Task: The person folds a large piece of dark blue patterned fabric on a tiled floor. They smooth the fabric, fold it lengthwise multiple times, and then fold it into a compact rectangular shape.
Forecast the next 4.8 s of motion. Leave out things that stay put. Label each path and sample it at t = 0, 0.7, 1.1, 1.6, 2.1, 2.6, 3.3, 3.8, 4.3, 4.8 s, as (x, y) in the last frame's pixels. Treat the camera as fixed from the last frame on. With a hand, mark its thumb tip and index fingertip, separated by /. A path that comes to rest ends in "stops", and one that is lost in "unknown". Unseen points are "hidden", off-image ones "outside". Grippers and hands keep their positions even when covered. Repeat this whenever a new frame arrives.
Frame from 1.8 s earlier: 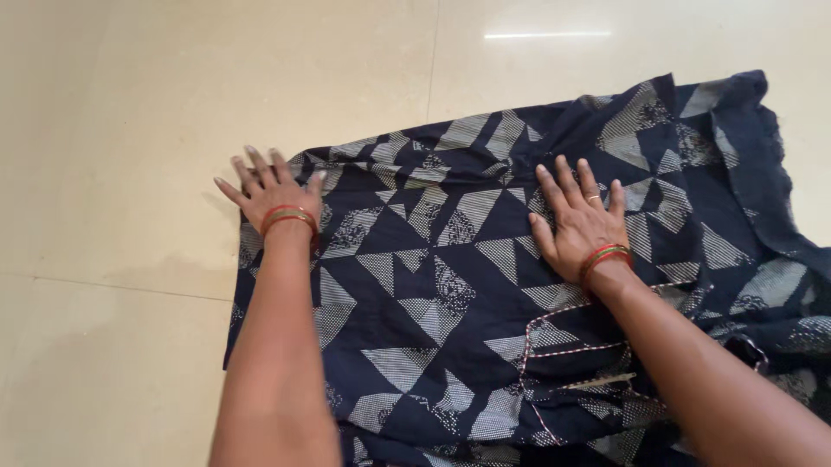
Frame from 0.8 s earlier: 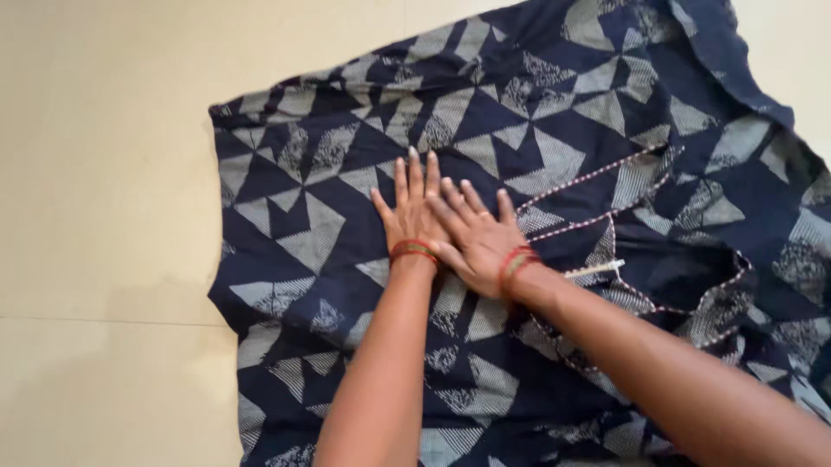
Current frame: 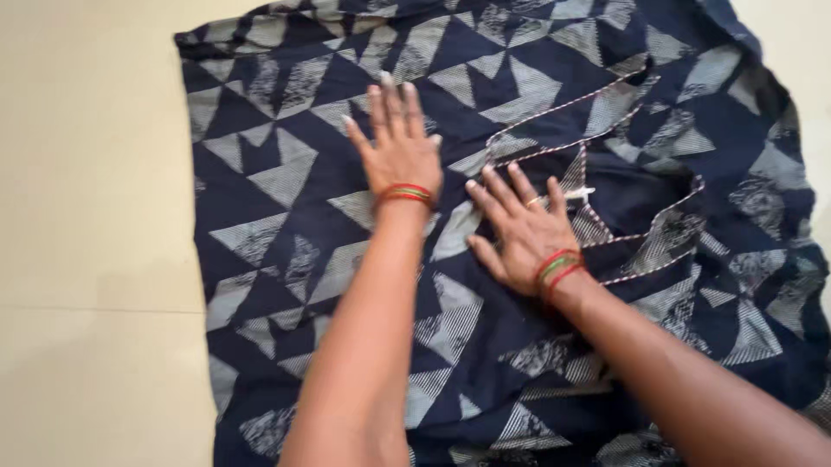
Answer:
left hand: (437, 129)/(404, 74) (257, 261)/(202, 247) (472, 224)/(434, 179) (464, 211)/(429, 165) (466, 201)/(429, 156) (514, 226)/(466, 182) (317, 294)/(258, 279) (432, 308)/(396, 261) (416, 300)/(385, 254) (416, 297)/(385, 251)
right hand: (470, 244)/(471, 186) (474, 192)/(473, 140) (475, 184)/(475, 130) (525, 279)/(523, 218) (577, 264)/(593, 206) (520, 262)/(520, 209) (517, 259)/(519, 209) (518, 243)/(516, 191) (508, 280)/(517, 225) (547, 251)/(581, 205)

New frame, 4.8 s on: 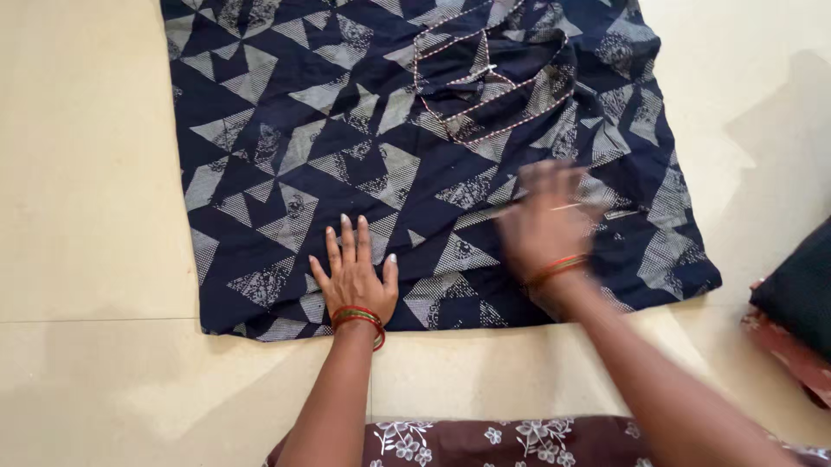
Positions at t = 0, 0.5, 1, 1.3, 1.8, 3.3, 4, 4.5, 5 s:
right hand: (504, 208)/(530, 164) (564, 247)/(586, 200) (603, 239)/(628, 201) (593, 234)/(625, 196) (396, 244)/(390, 199) (545, 167)/(570, 123) (466, 206)/(475, 157) (516, 171)/(551, 129) (498, 200)/(517, 149)

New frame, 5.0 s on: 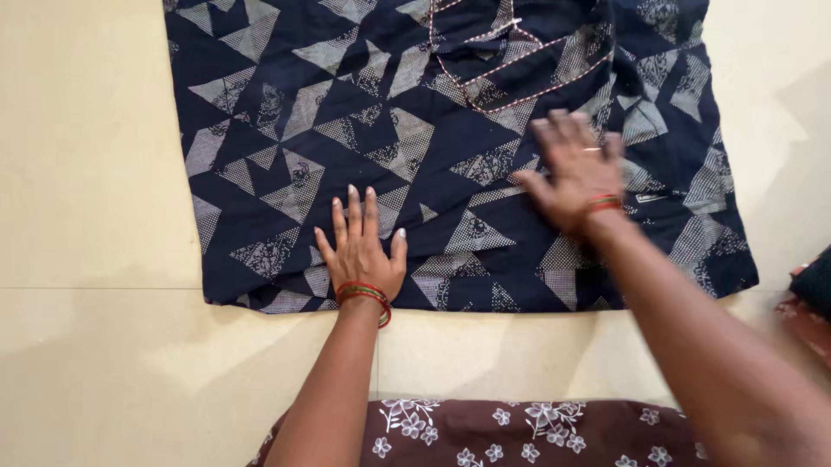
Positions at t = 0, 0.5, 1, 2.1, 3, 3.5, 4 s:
left hand: (399, 232)/(368, 188) (400, 233)/(370, 187) (402, 229)/(370, 185) (403, 228)/(370, 185) (412, 238)/(381, 194) (296, 262)/(233, 236) (368, 314)/(346, 249)
right hand: (519, 174)/(542, 119) (485, 211)/(503, 166) (588, 199)/(615, 140) (629, 217)/(661, 177) (460, 219)/(467, 171) (462, 217)/(470, 166) (480, 278)/(492, 199)

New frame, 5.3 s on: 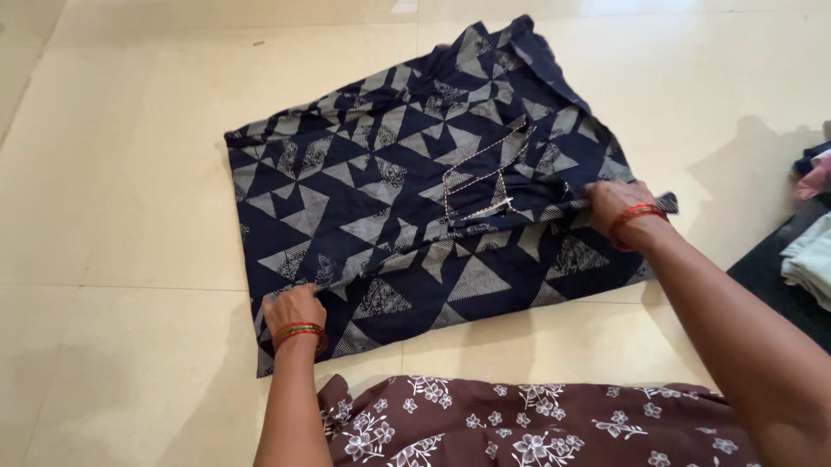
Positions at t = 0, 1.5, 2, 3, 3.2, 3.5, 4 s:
dark blue patterned garment: (439, 208) (423, 164) stops
left hand: (308, 298)/(314, 290) (423, 262)/(411, 227) (429, 261)/(418, 225) (423, 262)/(417, 225) (432, 260)/(426, 223) (443, 257)/(437, 220) (353, 251)/(326, 221)
right hand: (588, 210)/(589, 201) (510, 214)/(518, 175) (544, 204)/(542, 175) (552, 202)/(574, 171) (492, 236)/(494, 197) (486, 241)/(489, 206) (488, 240)/(493, 206)

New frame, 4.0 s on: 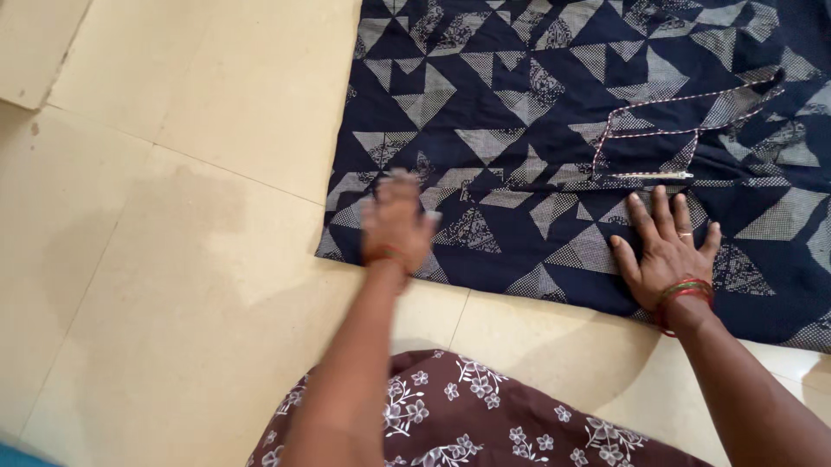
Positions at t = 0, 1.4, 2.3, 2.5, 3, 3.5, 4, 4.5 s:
dark blue patterned garment: (588, 149) (588, 149) (588, 149) (588, 149) (588, 149) (588, 149) (588, 149) (653, 186)
left hand: (434, 215)/(408, 172) (555, 257)/(528, 194) (579, 320)/(549, 237) (571, 334)/(543, 248) (509, 117)/(498, 70) (490, 136)/(459, 87) (489, 141)/(460, 89) (479, 152)/(450, 102)
right hand: (614, 239)/(633, 194) (605, 234)/(621, 187) (623, 285)/(646, 235) (617, 304)/(634, 245) (539, 143)/(538, 80) (756, 87)/(807, 35) (712, 79)/(785, 0) (657, 118)/(699, 59)

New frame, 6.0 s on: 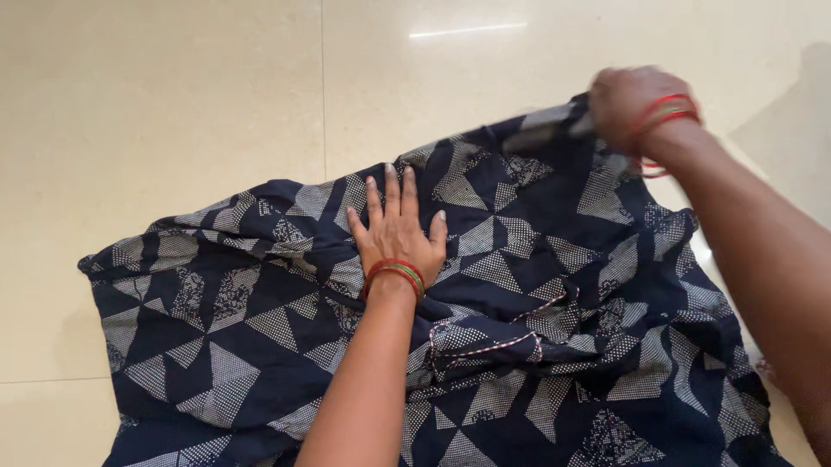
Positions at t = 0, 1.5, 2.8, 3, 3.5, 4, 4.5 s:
dark blue patterned garment: (428, 348) (414, 299) (350, 255) (384, 314) (353, 387) (361, 368) (360, 366)
left hand: (438, 216)/(404, 169) (260, 236)/(221, 120) (111, 197)/(117, 180) (154, 272)/(167, 257) (129, 310)/(129, 278) (130, 299)/(127, 312) (115, 314)/(116, 310)

